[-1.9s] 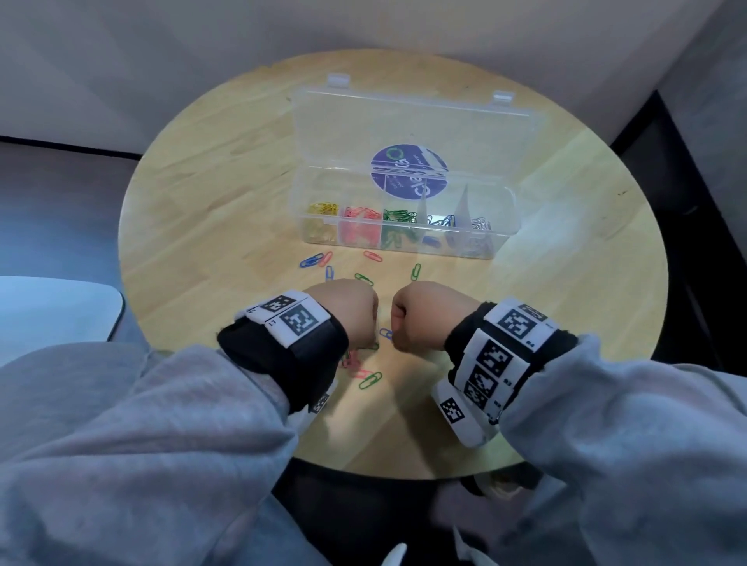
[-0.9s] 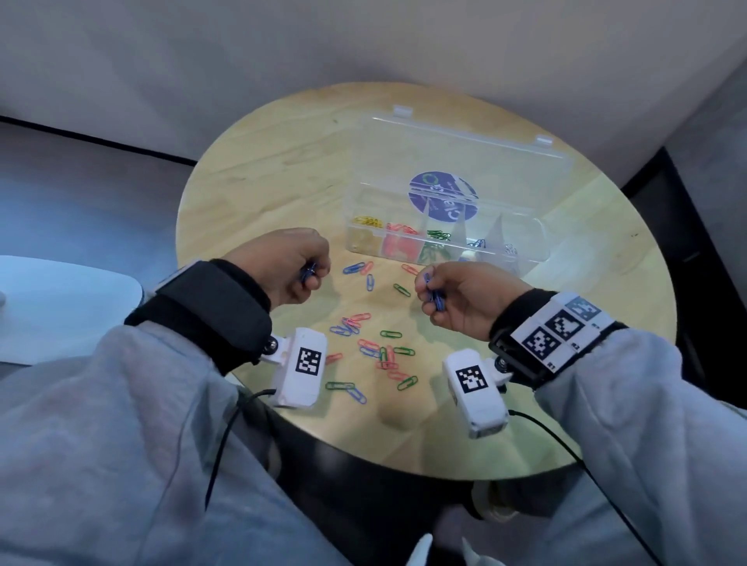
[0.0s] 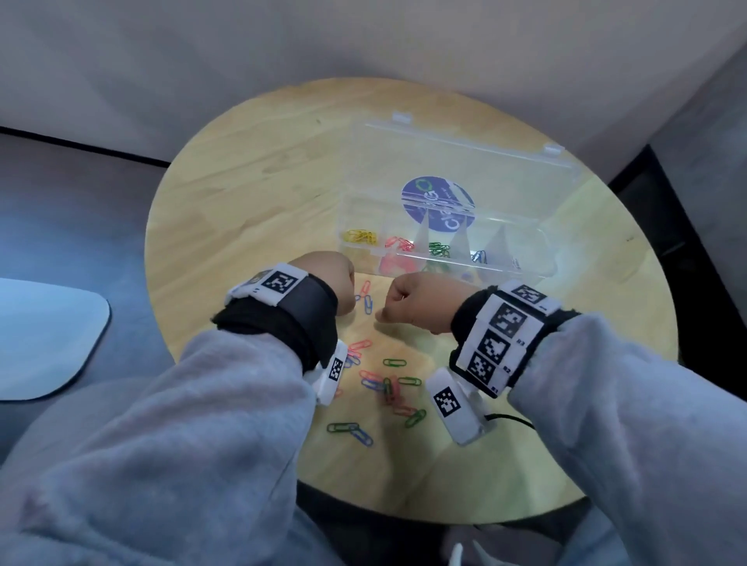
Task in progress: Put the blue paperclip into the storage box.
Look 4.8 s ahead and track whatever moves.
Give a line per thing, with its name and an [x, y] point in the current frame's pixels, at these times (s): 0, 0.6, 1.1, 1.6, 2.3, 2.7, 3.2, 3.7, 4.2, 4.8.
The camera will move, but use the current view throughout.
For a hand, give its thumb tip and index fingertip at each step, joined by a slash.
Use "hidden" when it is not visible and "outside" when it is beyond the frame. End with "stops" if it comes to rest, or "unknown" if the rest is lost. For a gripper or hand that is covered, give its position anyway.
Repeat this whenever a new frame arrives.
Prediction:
bunch of blue paperclips: hidden hidden [340, 292] [310, 314] hidden hidden hidden [314, 310] hidden hidden
bunch of blue paperclips: hidden hidden [404, 326] [420, 344] hidden hidden hidden [425, 359] [409, 361] hidden
left hand: [343, 298]/[349, 293] [353, 314]/[342, 309] [338, 305]/[328, 300] [332, 302]/[339, 301] [326, 364]/[331, 354] [335, 359]/[341, 351] [332, 367]/[336, 367] [326, 303]/[331, 306] [340, 348]/[343, 345] [355, 356]/[359, 348]
right hand: [374, 314]/[397, 312] [369, 309]/[382, 303] [386, 333]/[393, 334] [415, 336]/[407, 333] [355, 446]/[379, 424] [373, 409]/[369, 414] [382, 397]/[387, 397] [407, 358]/[389, 357] [385, 399]/[392, 390] [384, 387]/[379, 387]

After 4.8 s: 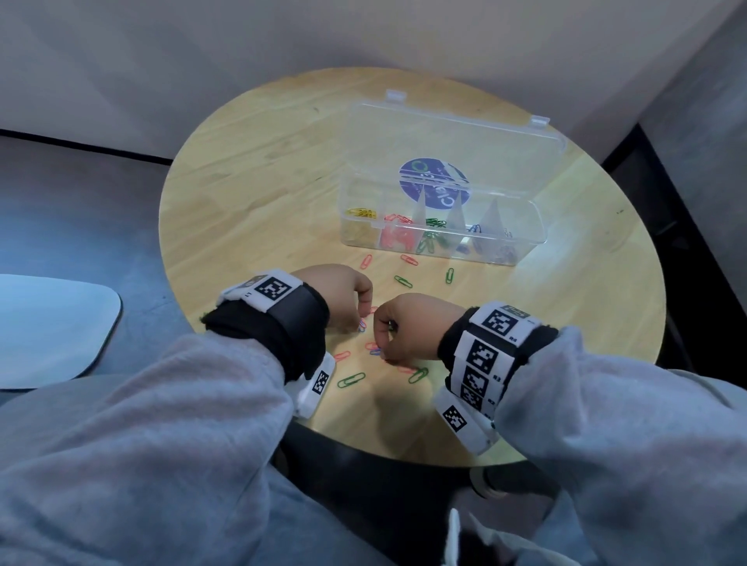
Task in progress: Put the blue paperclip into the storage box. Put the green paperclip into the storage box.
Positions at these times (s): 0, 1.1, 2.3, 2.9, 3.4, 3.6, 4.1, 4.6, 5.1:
bunch of blue paperclips: hidden hidden [405, 236] [475, 202] hidden hidden hidden hidden hidden
bunch of blue paperclips: hidden hidden [490, 264] [473, 233] stops
left hand: [360, 321]/[364, 313] [353, 327]/[359, 322] [411, 225]/[420, 222] [495, 187]/[489, 190] [470, 191]/[482, 184] [414, 249]/[416, 246] [399, 324]/[394, 319] [399, 299]/[404, 297] [382, 306]/[396, 297]
right hand: [388, 348]/[384, 348] [408, 333]/[414, 324] [489, 246]/[484, 245] [520, 186]/[506, 183] [495, 214]/[493, 215] [465, 268]/[447, 260] [461, 294]/[454, 290] [462, 309]/[464, 313] [463, 327]/[455, 323]

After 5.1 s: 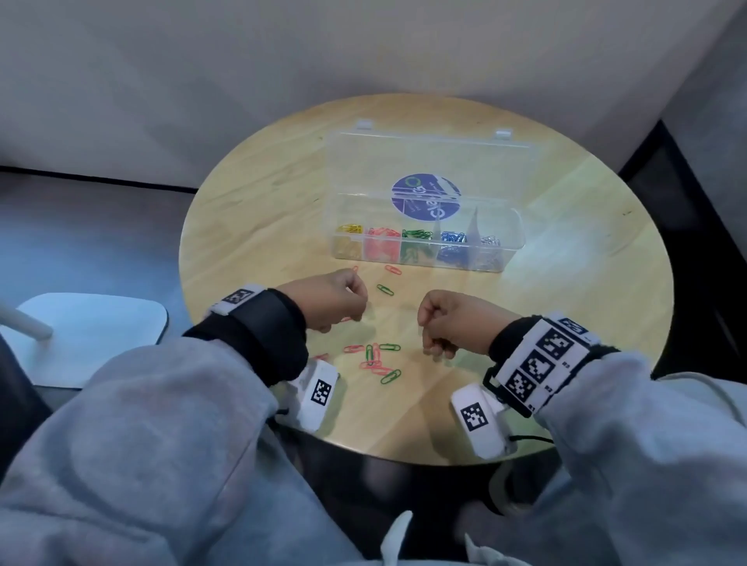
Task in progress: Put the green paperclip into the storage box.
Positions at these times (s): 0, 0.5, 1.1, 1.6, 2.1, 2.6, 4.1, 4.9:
bunch of green paperclips: hidden hidden hidden hidden hidden hidden [298, 279] [314, 269]
bunch of green paperclips: hidden hidden [395, 360] [414, 360] [413, 362] [416, 329] hidden hidden
left hand: [353, 311]/[363, 302] [376, 362]/[373, 347] [364, 354]/[374, 348] [368, 359]/[374, 350] [370, 366]/[376, 358] [373, 348]/[369, 345] [315, 273]/[305, 268] [330, 243]/[342, 246]
right hand: [433, 331]/[422, 326] [382, 378]/[378, 341] [393, 360]/[402, 349] [417, 360]/[425, 336] [421, 362]/[419, 362] [423, 340]/[428, 331] [405, 297]/[411, 294] [397, 309]/[397, 305]

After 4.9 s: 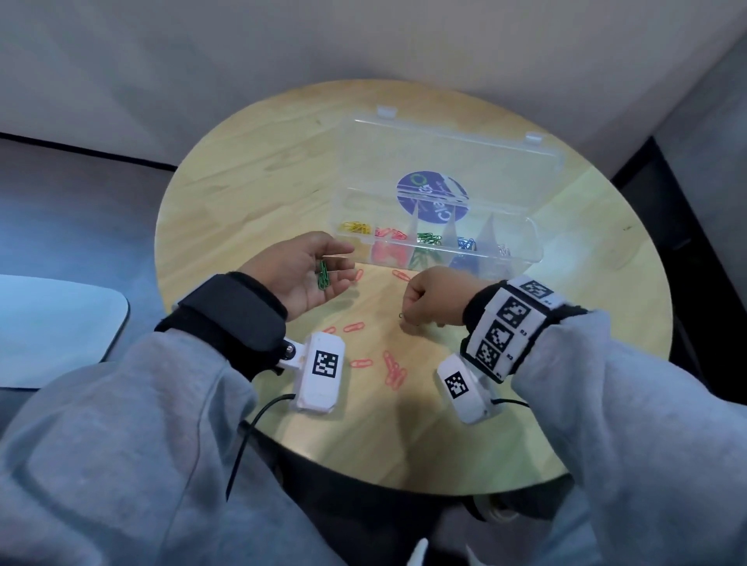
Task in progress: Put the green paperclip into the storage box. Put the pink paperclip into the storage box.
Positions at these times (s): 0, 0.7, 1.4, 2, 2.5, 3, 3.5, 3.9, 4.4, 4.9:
bunch of green paperclips: [322, 274] [413, 207] hidden hidden hidden hidden hidden hidden hidden hidden
bunch of green paperclips: hidden [463, 225] [427, 241] stops
bunch of pink paperclips: [393, 370] [393, 370] [393, 370] [393, 370] [393, 370] [396, 381] [402, 378] [405, 376] [427, 352] [448, 328]
left hand: [341, 246]/[355, 249] [423, 197]/[447, 186] [373, 224]/[396, 221] [348, 284]/[353, 290] [358, 336]/[367, 328] [368, 364]/[373, 345] [376, 360]/[371, 349] [376, 359]/[367, 352] [372, 358]/[369, 356] [378, 324]/[388, 314]
right hand: [409, 321]/[411, 317] [470, 204]/[457, 200] [447, 225]/[440, 229] [400, 316]/[403, 295] [402, 371]/[383, 348] [400, 386]/[384, 376] [413, 377]/[394, 381] [421, 374]/[407, 380] [435, 346]/[445, 341] [451, 321]/[449, 310]

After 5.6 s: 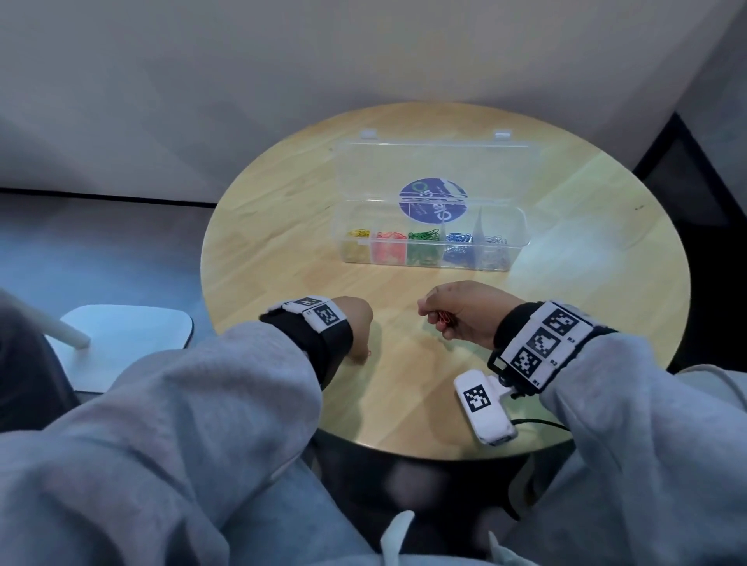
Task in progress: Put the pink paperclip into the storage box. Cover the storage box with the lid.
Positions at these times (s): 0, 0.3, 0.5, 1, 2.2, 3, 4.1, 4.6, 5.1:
clear plastic box lid: [435, 173] [435, 173] [435, 173] [435, 173] [435, 173] [435, 173] [425, 171] [426, 216] [425, 223]
bunch of pink paperclips: [446, 319] [446, 318] [446, 316] hidden hidden [428, 221] [390, 238] stops
left hand: [365, 356]/[353, 352] [362, 352]/[359, 353] [365, 333]/[362, 338] [327, 294]/[319, 286] [330, 359]/[309, 346] [374, 221]/[371, 218] [374, 159]/[361, 128] [373, 224]/[353, 227] [359, 242]/[359, 222]
right hand: [417, 304]/[421, 313] [418, 304]/[421, 314] [420, 302]/[423, 311] [383, 337]/[391, 332] [364, 338]/[369, 342] [422, 212]/[423, 205] [481, 178]/[484, 136] [468, 251]/[463, 219] [488, 242]/[471, 218]

